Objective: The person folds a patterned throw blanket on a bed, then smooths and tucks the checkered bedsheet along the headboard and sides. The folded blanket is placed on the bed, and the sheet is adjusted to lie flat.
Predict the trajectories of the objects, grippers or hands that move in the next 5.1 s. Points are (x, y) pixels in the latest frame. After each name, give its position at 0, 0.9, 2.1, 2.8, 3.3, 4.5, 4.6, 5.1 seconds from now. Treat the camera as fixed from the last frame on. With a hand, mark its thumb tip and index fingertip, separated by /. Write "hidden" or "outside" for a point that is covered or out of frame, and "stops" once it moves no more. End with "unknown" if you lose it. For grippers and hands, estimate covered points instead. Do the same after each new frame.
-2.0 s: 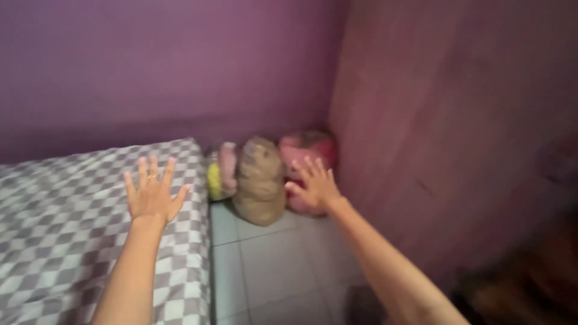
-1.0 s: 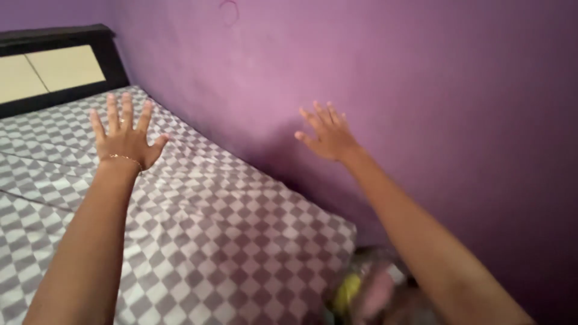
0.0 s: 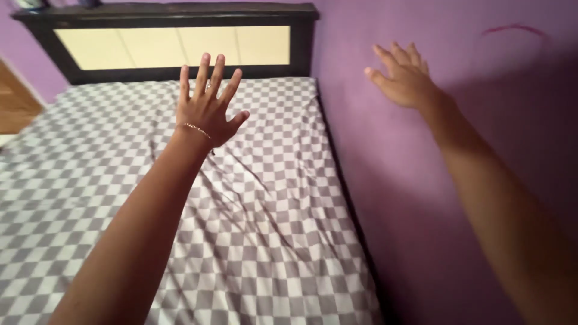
grey and white checkered bedsheet: (194, 203) (194, 203) (194, 203) (194, 203) (194, 203) (245, 91) stops
left hand: (246, 117)/(236, 73) (191, 61)/(177, 26) (187, 27)/(176, 1) (206, 37)/(199, 19) (218, 64)/(214, 50) (247, 79)/(243, 73) stops
right hand: (365, 79)/(374, 50) (303, 73)/(310, 54) (302, 24)/(310, 11) (276, 36)/(281, 27) (267, 61)/(274, 54) (248, 76)/(250, 72) stops

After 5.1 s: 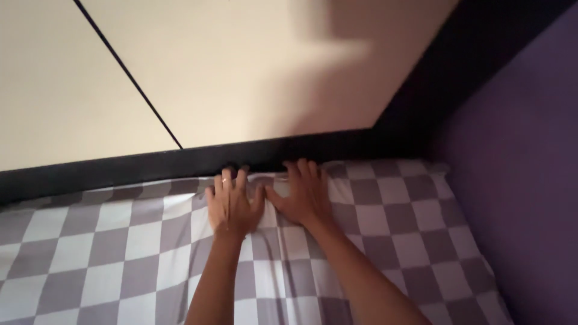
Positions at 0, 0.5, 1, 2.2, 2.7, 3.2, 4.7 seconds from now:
grey and white checkered bedsheet: (262, 253) (254, 258) (257, 254) (237, 251) (210, 258) (219, 249) (238, 239)
left hand: (261, 187)/(244, 168) (263, 177)/(247, 177) (266, 174)/(247, 169) (167, 173)/(166, 168) (186, 170)/(181, 160) (189, 172)/(186, 168) (220, 179)/(212, 180)
right hand: (268, 190)/(287, 167) (267, 187)/(280, 172) (265, 187)/(273, 181) (261, 165)/(262, 162) (187, 167)/(196, 154) (188, 169)/(206, 170) (211, 169)/(225, 169)

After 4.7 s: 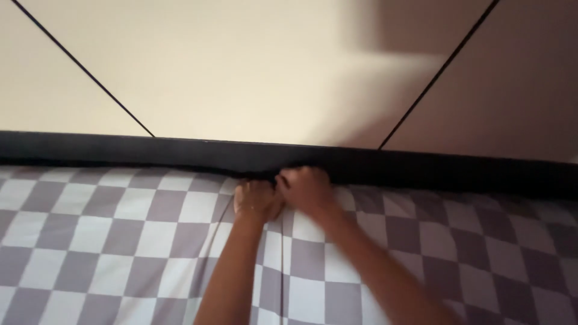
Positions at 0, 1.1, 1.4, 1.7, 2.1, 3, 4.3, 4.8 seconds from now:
grey and white checkered bedsheet: (275, 253) (238, 254) (237, 256) (258, 252) (260, 249) (271, 255) (344, 245) (419, 256)
left hand: (277, 191)/(266, 191) (192, 168)/(176, 162) (192, 164)/(177, 179) (186, 163)/(171, 152) (194, 170)/(173, 165) (248, 180)/(232, 178) (445, 198)/(438, 179) (455, 174)/(437, 177)
right hand: (273, 180)/(284, 182) (265, 186)/(280, 176) (267, 185)/(283, 176) (258, 185)/(277, 174) (256, 184)/(273, 176) (248, 186)/(267, 179) (459, 201)/(462, 179) (477, 174)/(477, 172)

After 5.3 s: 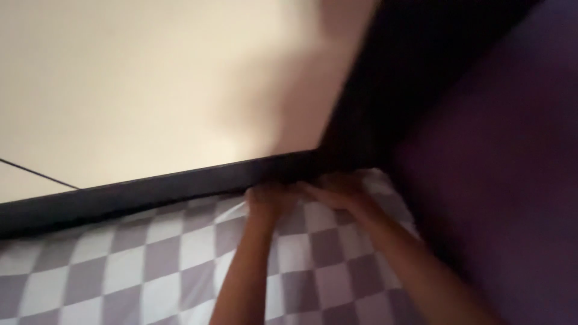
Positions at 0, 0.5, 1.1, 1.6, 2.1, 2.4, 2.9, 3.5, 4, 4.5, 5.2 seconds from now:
grey and white checkered bedsheet: (217, 266) (206, 265) (259, 257) (222, 251) (221, 252) (212, 260) (215, 286) (211, 280) (213, 278) (220, 277) (220, 275)
left hand: (296, 189)/(282, 187) (286, 177)/(270, 176) (275, 171)/(256, 174) (322, 151)/(312, 160) (336, 155)/(321, 148) (319, 161)/(306, 167) (188, 193)/(189, 191) (194, 197)/(188, 193) (205, 201)/(200, 200) (217, 207)/(199, 198) (136, 210)/(132, 208)
right hand: (303, 183)/(314, 180) (289, 177)/(307, 178) (336, 169)/(333, 163) (323, 157)/(318, 160) (323, 160)/(320, 160) (318, 150)/(320, 151) (271, 204)/(274, 205) (197, 198)/(197, 188) (192, 194)/(209, 203) (182, 201)/(200, 192) (175, 193)/(192, 198)

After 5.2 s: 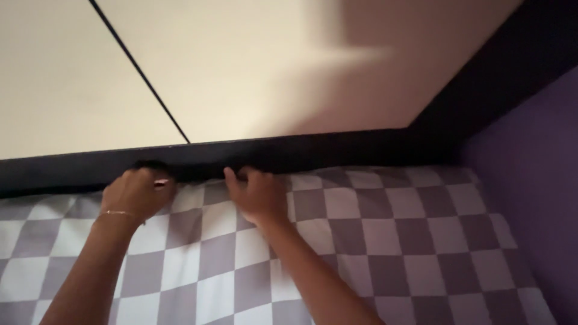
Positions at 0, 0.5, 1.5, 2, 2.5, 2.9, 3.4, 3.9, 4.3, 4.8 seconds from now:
grey and white checkered bedsheet: (257, 257) (237, 267) (219, 264) (260, 269) (229, 268) (224, 270) (216, 275) (226, 268) (244, 274) (269, 271)
left hand: (182, 184)/(177, 181) (170, 185)/(161, 189) (168, 178)/(168, 181) (155, 178)/(149, 180) (164, 184)/(157, 172) (188, 197)/(170, 172) (173, 200)/(154, 176) (156, 217)/(137, 194) (161, 191)/(123, 176) (136, 192)/(97, 186)
right hand: (226, 170)/(238, 178) (167, 188)/(176, 186) (174, 169)/(183, 168) (279, 190)/(286, 176) (164, 191)/(179, 189) (158, 186)/(176, 172) (147, 181)/(165, 180) (128, 172)/(167, 187) (210, 209)/(214, 187) (251, 182)/(265, 188)

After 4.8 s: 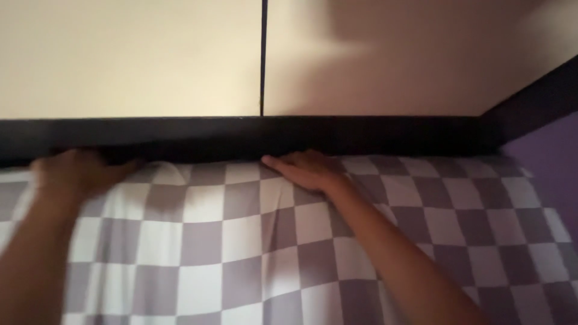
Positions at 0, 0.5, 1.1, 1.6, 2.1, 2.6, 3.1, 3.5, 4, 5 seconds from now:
grey and white checkered bedsheet: (275, 248) (264, 248) (246, 248) (252, 256) (289, 260) (199, 260) stops
left hand: (144, 165)/(101, 157) (136, 166)/(89, 175) (131, 158)/(109, 176) (252, 176)/(236, 155) (242, 176)/(223, 149) (120, 285)/(67, 204) unknown
right hand: (264, 159)/(274, 167) (263, 152)/(282, 175) (261, 145)/(281, 166) (265, 150)/(280, 157) (325, 199)/(339, 162) (437, 246)/(444, 185) unknown

